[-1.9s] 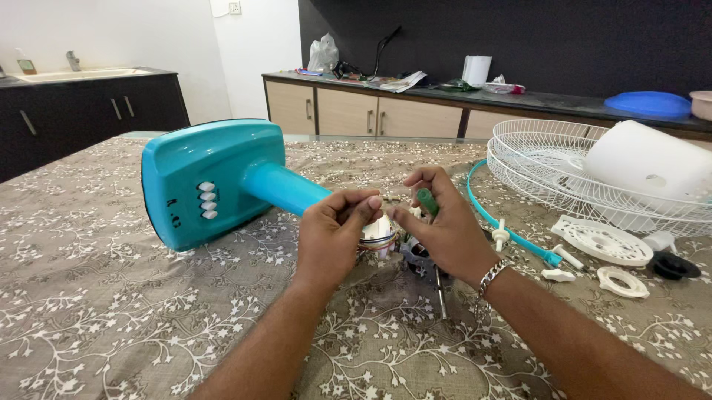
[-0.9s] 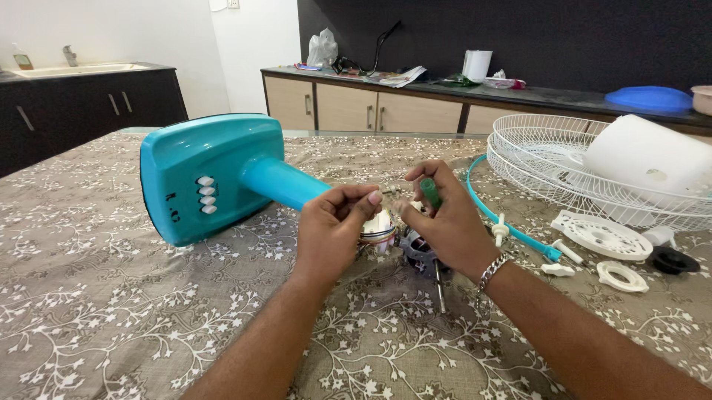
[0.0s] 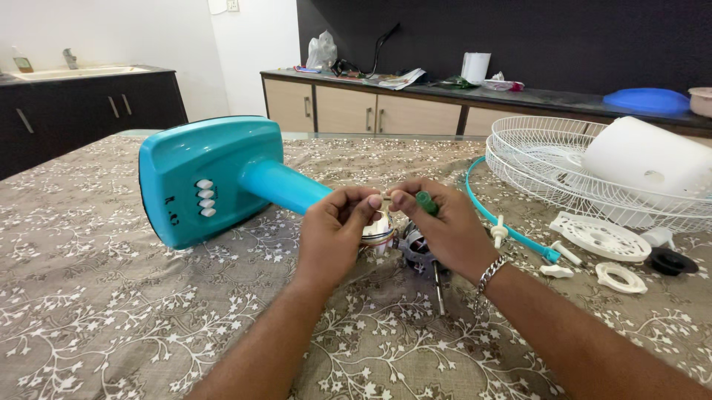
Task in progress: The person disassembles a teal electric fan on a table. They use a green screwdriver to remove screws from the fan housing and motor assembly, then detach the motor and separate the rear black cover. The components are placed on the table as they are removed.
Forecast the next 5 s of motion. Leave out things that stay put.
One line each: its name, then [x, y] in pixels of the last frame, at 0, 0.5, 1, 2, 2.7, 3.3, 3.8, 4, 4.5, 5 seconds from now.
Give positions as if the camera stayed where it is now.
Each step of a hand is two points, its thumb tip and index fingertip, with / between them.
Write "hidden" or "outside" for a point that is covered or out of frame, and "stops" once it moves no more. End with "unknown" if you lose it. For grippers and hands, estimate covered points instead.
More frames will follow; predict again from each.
teal fan base with black bottom: [220, 180] [220, 180] [220, 180] [220, 180] [208, 182] [194, 174] stops
green screwdriver: [427, 204] [428, 207] [421, 228] [535, 227] [476, 225] [477, 236] [478, 235] [485, 229] [442, 201] [453, 231]
long metal bolt: [386, 197] [386, 204] [385, 212] hidden hidden hidden hidden hidden hidden hidden
left hand: [376, 202]/[378, 197] [378, 207]/[376, 205] [377, 208]/[373, 226] [284, 186]/[282, 195] [336, 199]/[308, 199] [299, 211]/[271, 207] [316, 208]/[266, 171] [386, 243]/[364, 203] [376, 267]/[377, 217] [335, 238]/[337, 212]
right hand: [396, 199]/[392, 199] [395, 209]/[389, 204] [403, 225]/[390, 209] [520, 240]/[530, 236] [452, 223]/[458, 214] [452, 236]/[466, 265] [456, 238]/[464, 262] [463, 232]/[456, 243] [420, 198]/[424, 224] [413, 198]/[414, 227]

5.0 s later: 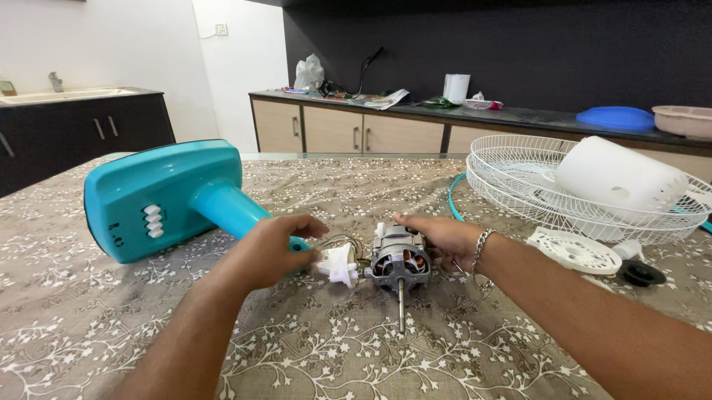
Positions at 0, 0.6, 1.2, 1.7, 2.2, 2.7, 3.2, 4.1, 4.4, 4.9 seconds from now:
teal fan base with black bottom: [175, 199] [175, 199] [177, 198] [172, 201] [173, 198] [176, 199] [168, 197] [160, 193] stops
metal fan motor with white bracket: [399, 258] [397, 253] [399, 260] [398, 261] [393, 242] [395, 221] [392, 224] [359, 283] [351, 298] [334, 268]
green screwdriver: [436, 247] [428, 241] [432, 247] [433, 252] [417, 197] [424, 172] [431, 180] [400, 298] [393, 319] [371, 271]
left hand: [321, 258]/[323, 232] [319, 242]/[307, 232] [289, 226]/[250, 228] [279, 223]/[238, 224] [271, 210]/[282, 217] [306, 224]/[313, 227] [293, 219]/[287, 202] [284, 233]/[275, 207] [275, 232]/[264, 210] [275, 229]/[277, 208]
right hand: [396, 216]/[399, 244] [396, 218]/[410, 249] [390, 222]/[399, 247] [394, 222]/[395, 241] [396, 198]/[389, 218] [395, 169]/[390, 192] [388, 187]/[386, 179] [358, 317]/[362, 256] [353, 335]/[357, 282] [335, 303]/[339, 232]

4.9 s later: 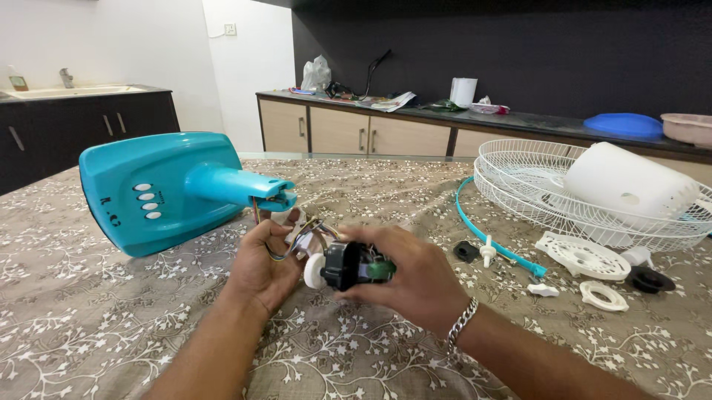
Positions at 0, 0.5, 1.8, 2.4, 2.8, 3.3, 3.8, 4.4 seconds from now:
teal fan base with black bottom: [172, 191] [178, 192] [169, 200] [166, 199] [162, 198] [152, 199] [147, 204] [162, 205]
metal fan motor with white bracket: [345, 264] [356, 228] [395, 212] [394, 226] [399, 229] [402, 231] [276, 202] [276, 202]
green screwdriver: [379, 270] [385, 206] [436, 175] [431, 194] [441, 202] [441, 213] [454, 203] [410, 246]
left hand: [284, 227]/[286, 207] [287, 216]/[297, 211] [278, 203]/[296, 201] [276, 204]/[295, 199] [273, 203]/[288, 197] [301, 213]/[288, 202] [305, 213]/[285, 202] [297, 218]/[258, 210]
right hand: [343, 301]/[348, 230] [337, 237]/[377, 174] [399, 175]/[412, 182] [402, 194]/[404, 213] [423, 202]/[419, 220] [421, 215]/[423, 221] [427, 195]/[442, 220] [383, 240]/[386, 267]

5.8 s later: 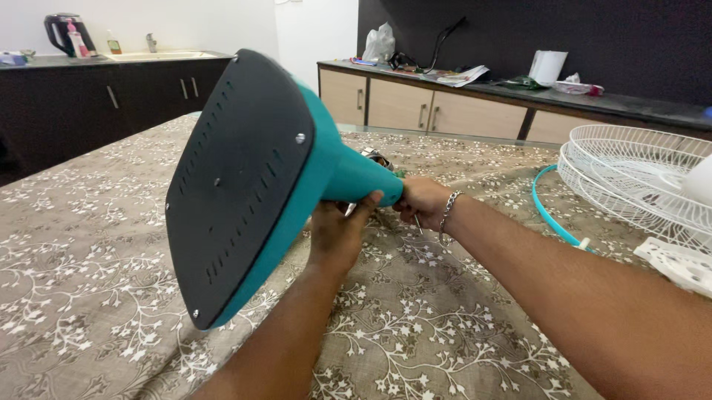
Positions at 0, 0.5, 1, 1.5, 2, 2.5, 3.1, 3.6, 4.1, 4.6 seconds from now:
teal fan base with black bottom: [258, 187] [306, 164] [391, 157] [443, 221] [467, 221] [468, 210] [467, 212] [471, 212] stops
green screwdriver: [403, 178] [460, 174] [585, 203] [572, 233] [610, 226] [604, 182] [440, 165] [435, 179] [428, 191] [429, 195]
small silver screw: [235, 58] [189, 164] [269, 113] [351, 173] [393, 165] [406, 155] stops
left hand: [381, 192]/[356, 170] [370, 192]/[358, 185] [393, 174]/[407, 189] [363, 149]/[403, 174] [419, 211]/[402, 164] [426, 187]/[383, 147] [405, 174]/[391, 142] [406, 173]/[401, 162] [401, 171]/[391, 148] [402, 168]/[396, 149]
right hand: [388, 182]/[393, 193] [440, 167]/[442, 192] [614, 155]/[514, 189] [533, 221]/[527, 213] [577, 201]/[564, 203] [601, 173]/[572, 185] [425, 173]/[421, 152] [427, 183]/[429, 161] [430, 194]/[415, 176] [427, 192]/[414, 175]

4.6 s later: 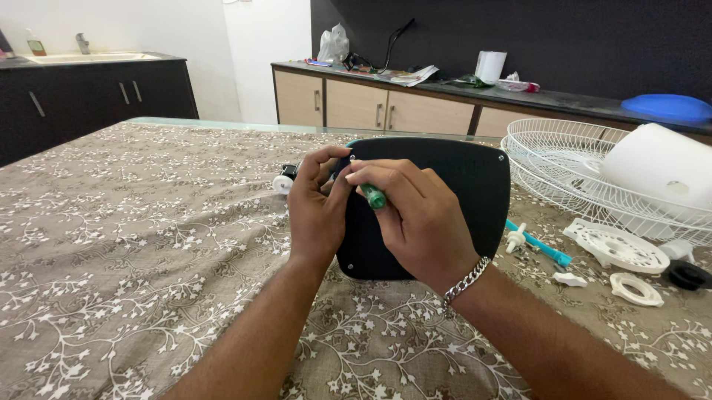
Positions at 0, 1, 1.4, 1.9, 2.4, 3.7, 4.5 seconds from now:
right hand: [371, 192]/[356, 176] [368, 192]/[350, 166] [359, 191]/[350, 158] [359, 179]/[338, 145] [353, 187]/[338, 159] [364, 198]/[353, 176] [362, 198]/[348, 181]

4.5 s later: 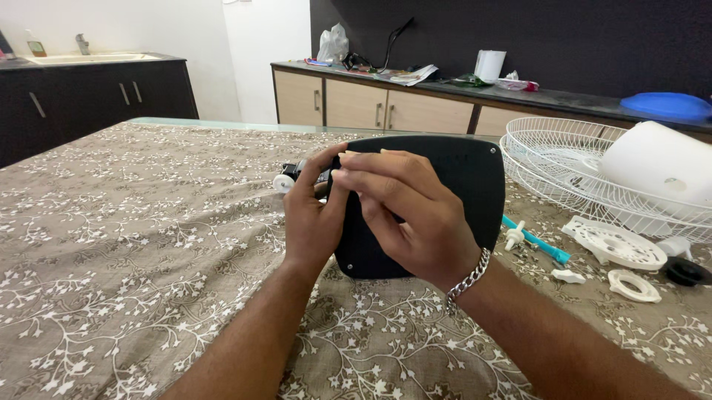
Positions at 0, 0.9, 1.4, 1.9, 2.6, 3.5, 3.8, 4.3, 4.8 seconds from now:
green screwdriver: hidden [358, 165] [358, 171] hidden hidden [376, 183] [372, 186] [458, 177] [535, 224]
small silver screw: hidden hidden [344, 159] hidden hidden [338, 154] [330, 149] [415, 162] [478, 232]
left hand: [346, 172]/[343, 145] [348, 170]/[347, 146] [347, 171]/[346, 144] [347, 172]/[346, 142] [347, 170]/[347, 149] [346, 155]/[336, 160] [337, 147]/[326, 159] [409, 174]/[409, 161] [450, 201]/[426, 164]
right hand: [361, 195]/[346, 177] [363, 190]/[351, 173] [353, 193]/[341, 177] [359, 190]/[347, 174] [359, 183]/[345, 158] [360, 214]/[376, 191] [347, 208]/[367, 204] [422, 164]/[400, 182] [490, 235]/[481, 237]

